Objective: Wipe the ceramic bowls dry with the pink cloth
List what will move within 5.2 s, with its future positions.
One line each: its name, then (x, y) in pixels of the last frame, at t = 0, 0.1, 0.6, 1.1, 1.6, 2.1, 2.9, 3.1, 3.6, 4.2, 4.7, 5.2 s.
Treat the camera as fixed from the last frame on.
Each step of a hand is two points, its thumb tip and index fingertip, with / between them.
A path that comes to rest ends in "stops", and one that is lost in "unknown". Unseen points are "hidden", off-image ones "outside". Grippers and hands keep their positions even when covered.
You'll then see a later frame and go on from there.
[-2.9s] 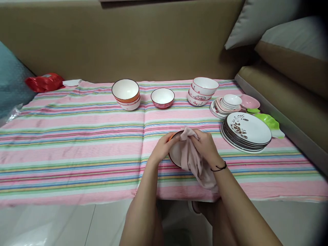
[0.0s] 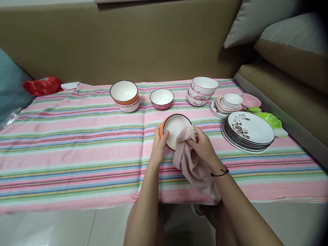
orange bowl with white interior: (176, 132) (177, 134) (176, 163) (177, 151) (173, 140) (178, 143) (184, 141) (185, 141) (185, 140) (185, 140) (186, 142) (181, 138)
pink cloth: (194, 163) (191, 164) (191, 168) (195, 161) (189, 159) (191, 167) (193, 172) (193, 174) (192, 172) (193, 170) (193, 171) (189, 159)
left hand: (168, 130)/(166, 123) (170, 132)/(170, 125) (181, 145)/(181, 155) (176, 136)/(176, 146) (172, 130)/(172, 141) (177, 133)/(181, 136) (182, 137)/(183, 138) (179, 137)/(178, 144) (179, 136)/(174, 145) (179, 136)/(179, 140) (178, 136)/(184, 130) (172, 135)/(174, 128)
right hand: (186, 138)/(186, 130) (184, 141)/(186, 134) (188, 142)/(180, 133) (198, 134)/(191, 128) (187, 139)/(186, 133) (180, 145)/(175, 139) (179, 142)/(175, 140) (177, 147)/(175, 146) (177, 142)/(178, 142) (179, 142)/(177, 142) (175, 148)/(173, 149) (193, 135)/(195, 131)

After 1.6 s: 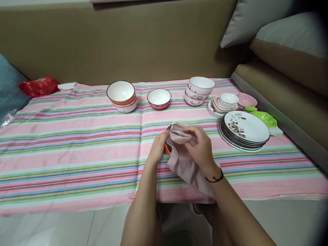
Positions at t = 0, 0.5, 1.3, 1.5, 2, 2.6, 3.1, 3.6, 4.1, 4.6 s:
orange bowl with white interior: (170, 140) (175, 142) (182, 140) (182, 141) (182, 140) (182, 140) (183, 142) (178, 138) (176, 138) (170, 138)
pink cloth: (186, 159) (188, 166) (190, 171) (190, 173) (189, 171) (190, 169) (190, 170) (187, 158) (184, 157) (188, 153)
left hand: (169, 130)/(170, 141) (173, 133)/(178, 136) (179, 137)/(180, 138) (176, 137)/(175, 144) (175, 136)/(171, 145) (176, 136)/(176, 140) (175, 136)/(181, 130) (169, 135)/(171, 128) (164, 137)/(168, 130) (165, 134)/(165, 131)
right hand: (184, 139)/(183, 133) (177, 145)/(172, 139) (176, 142)/(172, 140) (175, 147)/(173, 146) (175, 141)/(175, 142) (176, 142)/(174, 142) (172, 148)/(170, 149) (190, 135)/(192, 131) (190, 133)/(189, 137) (207, 124)/(210, 124)

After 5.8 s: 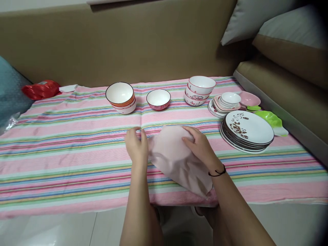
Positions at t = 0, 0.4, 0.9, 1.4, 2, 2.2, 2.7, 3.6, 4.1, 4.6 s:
pink cloth: (177, 156) (179, 159) (180, 156) (179, 148) (178, 148) (178, 148) (173, 146) (177, 144) (178, 142) (176, 145)
left hand: (144, 130)/(143, 129) (166, 130)/(169, 126) (153, 125)/(160, 127) (154, 129)/(156, 132) (162, 139)/(157, 135) (162, 150)/(156, 140) (156, 130)/(158, 127) (179, 140)/(178, 141) (178, 143)/(178, 143) (161, 129)/(161, 125)
right hand: (185, 136)/(182, 126) (180, 133)/(180, 123) (191, 134)/(186, 133) (198, 129)/(199, 121) (195, 145)/(192, 137) (198, 140)/(198, 139) (187, 132)/(187, 124) (198, 125)/(193, 124) (193, 126)/(189, 127) (188, 130)/(185, 130)

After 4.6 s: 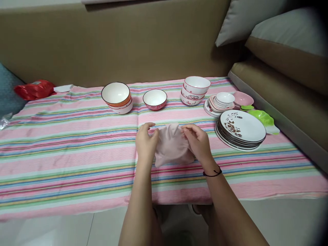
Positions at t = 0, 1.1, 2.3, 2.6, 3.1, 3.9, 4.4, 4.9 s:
pink cloth: (172, 144) (174, 152) (172, 148) (170, 147) (172, 147) (178, 154) (179, 153) (180, 151)
left hand: (157, 129)/(157, 125) (168, 135)/(175, 132) (161, 145)/(171, 131) (159, 144)/(167, 131) (158, 146)/(165, 133) (173, 146)/(172, 142) (177, 151)/(173, 141) (182, 154)/(173, 142)
right hand: (184, 129)/(181, 130) (168, 146)/(169, 147) (170, 148)/(170, 145) (178, 136)/(177, 131) (184, 135)/(179, 133) (182, 139)/(181, 142) (183, 135)/(181, 134) (184, 133)/(179, 131)

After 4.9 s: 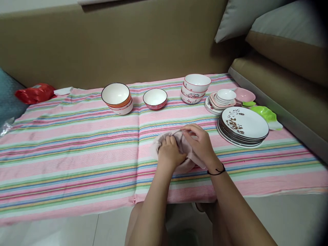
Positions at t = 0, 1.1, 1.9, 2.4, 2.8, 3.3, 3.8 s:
pink cloth: (181, 150) (182, 150) (173, 151) stops
left hand: (184, 152)/(174, 141) (179, 145)/(177, 142) (157, 132)/(165, 133) (165, 137)/(166, 133) (164, 142)/(165, 134) (159, 149)/(162, 140) (167, 140)/(163, 138)
right hand: (185, 131)/(180, 130) (181, 135)/(177, 132) (179, 132)/(174, 130) (180, 132)/(175, 131) (181, 131)/(177, 136) (176, 135)/(173, 136) (180, 132)/(178, 129)

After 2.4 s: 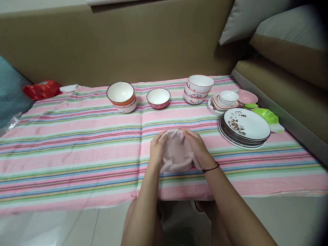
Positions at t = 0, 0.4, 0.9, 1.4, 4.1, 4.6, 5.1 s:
orange bowl with white interior: hidden hidden hidden hidden (176, 140) (177, 148) (181, 148)
pink cloth: (177, 150) (176, 151) (176, 151) (176, 151) hidden (223, 154) (201, 151)
left hand: (167, 135)/(169, 132) (166, 140)/(168, 132) (161, 146)/(164, 138) (169, 138)/(165, 136) (169, 133)/(171, 141) stops

